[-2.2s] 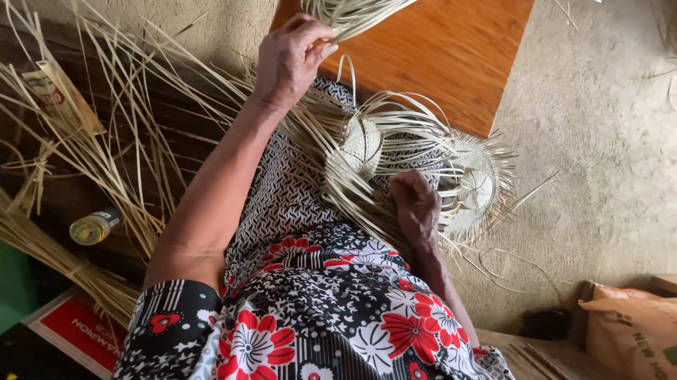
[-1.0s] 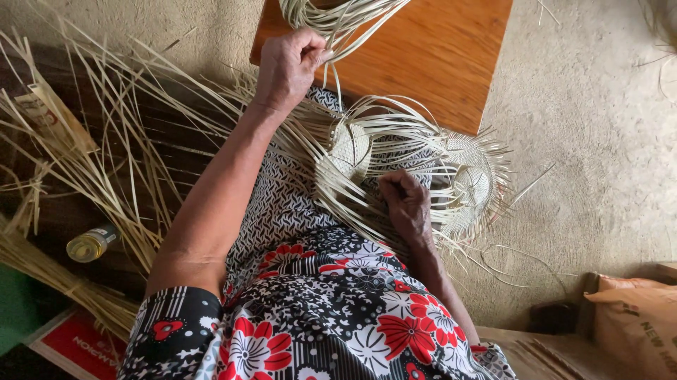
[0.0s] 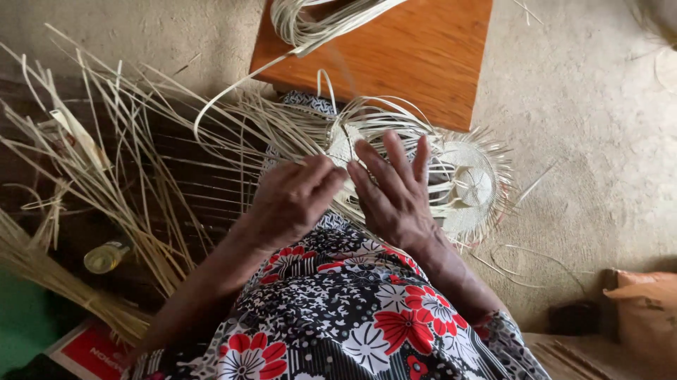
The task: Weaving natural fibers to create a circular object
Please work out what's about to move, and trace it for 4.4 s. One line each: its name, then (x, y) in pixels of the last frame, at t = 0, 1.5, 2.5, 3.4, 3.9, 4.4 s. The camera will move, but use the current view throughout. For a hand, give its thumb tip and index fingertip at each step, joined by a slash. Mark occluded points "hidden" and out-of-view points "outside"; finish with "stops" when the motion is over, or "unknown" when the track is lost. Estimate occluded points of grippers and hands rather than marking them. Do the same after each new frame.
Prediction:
single pale fiber strand: (217, 98) (230, 99) (407, 78) (288, 141) (317, 171) hidden
left hand: (330, 176)/(336, 177) (230, 151)/(240, 147) (108, 111)/(118, 115) (122, 48)/(132, 62) (105, 57)/(122, 70) unknown
right hand: (361, 174)/(346, 159) (408, 160)/(392, 136) unknown

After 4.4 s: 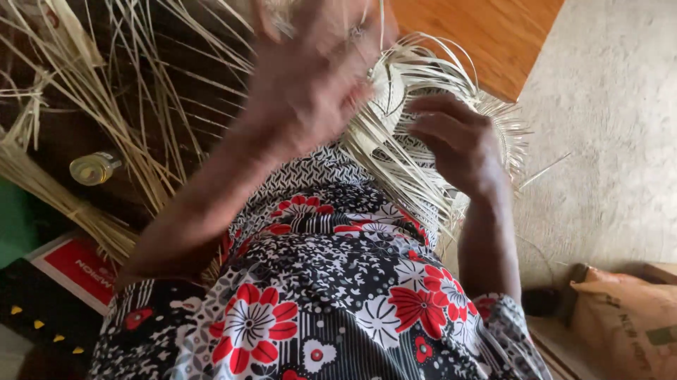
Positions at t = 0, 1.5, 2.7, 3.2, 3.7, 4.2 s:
partly woven straw piece with long loose fibers: (381, 103) (376, 120) (375, 118) (374, 112) (377, 115) (379, 105)
single pale fiber strand: hidden (419, 37) (321, 146) (326, 117) (315, 150) (326, 139)
right hand: (414, 125)/(417, 128) (364, 94)/(356, 100) (357, 83)/(356, 89) (361, 109)/(364, 113) (352, 88)/(351, 99) (372, 160)/(361, 162)

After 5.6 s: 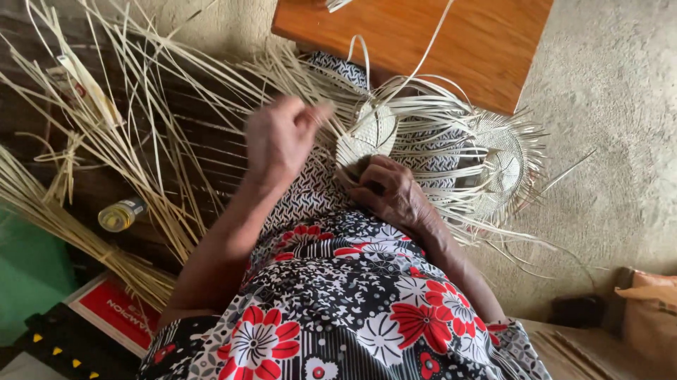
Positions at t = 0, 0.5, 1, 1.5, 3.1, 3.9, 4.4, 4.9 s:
single pale fiber strand: hidden (340, 2) (262, 5) (220, 46) (238, 46) (489, 138) (479, 54) (297, 138)
left hand: (330, 110)/(303, 128) (332, 4)/outside (176, 1)/(175, 2) (136, 145)/(125, 130) (276, 131)/(279, 113) (200, 79)/(202, 87) (249, 114)/(269, 116) (196, 45)/(212, 59)
right hand: (345, 193)/(362, 189) (353, 192)/(364, 193) (352, 192)/(364, 192) (371, 175)/(360, 164) (448, 149)/(435, 127) outside (630, 170)/(640, 160) (408, 196)/(403, 197)

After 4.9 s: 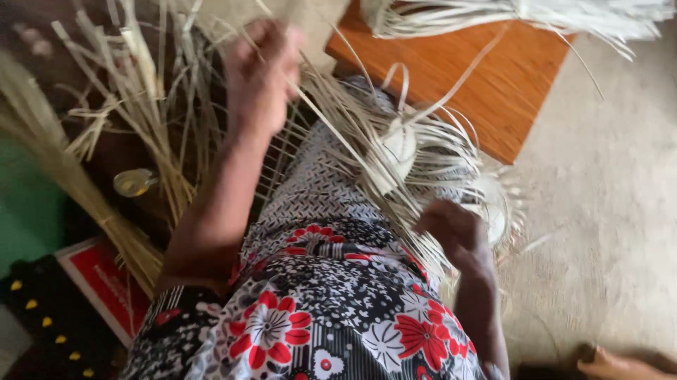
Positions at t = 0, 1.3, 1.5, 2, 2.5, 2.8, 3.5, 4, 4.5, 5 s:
single pale fiber strand: (344, 142) (385, 141) (390, 141) (378, 139) (458, 108) (470, 111) (353, 154) (370, 119) (366, 103) (312, 72)
left hand: (289, 39)/(295, 55) (385, 100)/(384, 46) (388, 134)/(384, 136) (371, 145)/(371, 150) (363, 151)/(363, 154) (368, 149)/(369, 154) (366, 149)/(369, 155) (372, 152)/(364, 160) (371, 148)/(364, 155) (378, 150)/(369, 156)
right hand: (425, 222)/(420, 221) (433, 175)/(435, 181) (396, 134)/(401, 144) (384, 128)/(387, 139) (494, 113)/(498, 109) (386, 135)/(377, 139) (375, 155)/(374, 158) (425, 90)/(417, 96) (391, 180)/(377, 193) (435, 239)/(453, 236)

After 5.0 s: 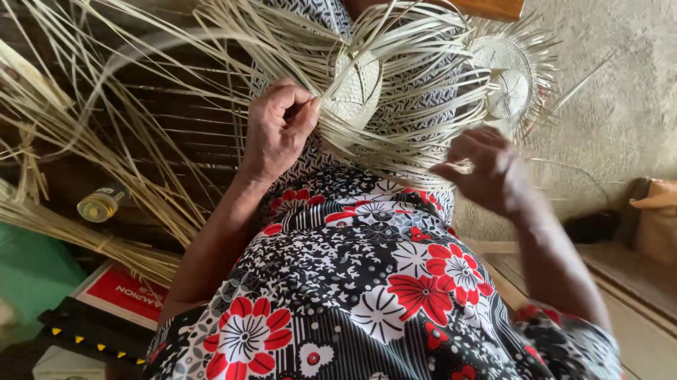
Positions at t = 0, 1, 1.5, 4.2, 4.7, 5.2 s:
partly woven straw piece with long loose fibers: (351, 90) (355, 87) (347, 96) (391, 56) (382, 51) (371, 52)
single pale fiber strand: (190, 37) (116, 48) (110, 59) (207, 50) (187, 65) (184, 72)
left hand: (320, 99)/(314, 110) (323, 95)/(317, 108) (322, 101)/(315, 117) (342, 95)/(339, 83) (344, 87)/(351, 84) (328, 77)/(334, 77)
right hand: (427, 173)/(448, 161) (371, 132)/(359, 131) (339, 88)/(358, 104) (256, 96)/(266, 97) (350, 85)/(363, 86) (378, 85)/(378, 81)

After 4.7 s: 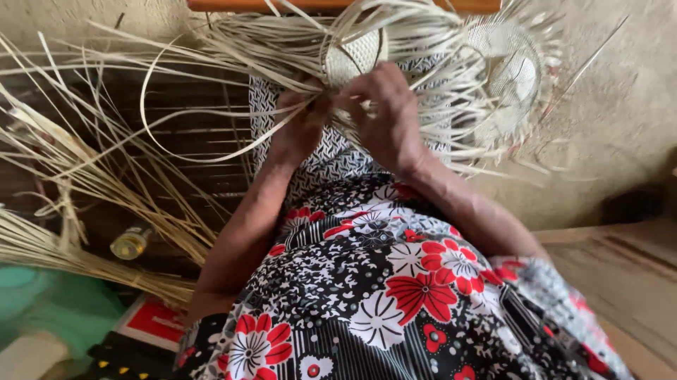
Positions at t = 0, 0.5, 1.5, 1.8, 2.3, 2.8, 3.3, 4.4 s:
partly woven straw piece with long loose fibers: (354, 63) (343, 68) (342, 81) (345, 80) (346, 85) (342, 85) (344, 80) (339, 85)
single pale fiber strand: (180, 114) (177, 122) (175, 156) (185, 145) (173, 108) (178, 126) (180, 158) hidden
left hand: (327, 103)/(332, 100) (306, 100)/(314, 97) (308, 100)/(301, 121) (312, 116)/(313, 121) (313, 116)/(312, 115) (316, 117)/(315, 128) (315, 126)/(326, 131) (318, 124)/(318, 128)
right hand: (328, 102)/(339, 102) (356, 96)/(355, 93) (344, 122)/(349, 128) (344, 124)/(350, 128) (351, 125)/(354, 133) (349, 158)/(351, 162) (297, 115)/(301, 122) (327, 138)/(330, 139)

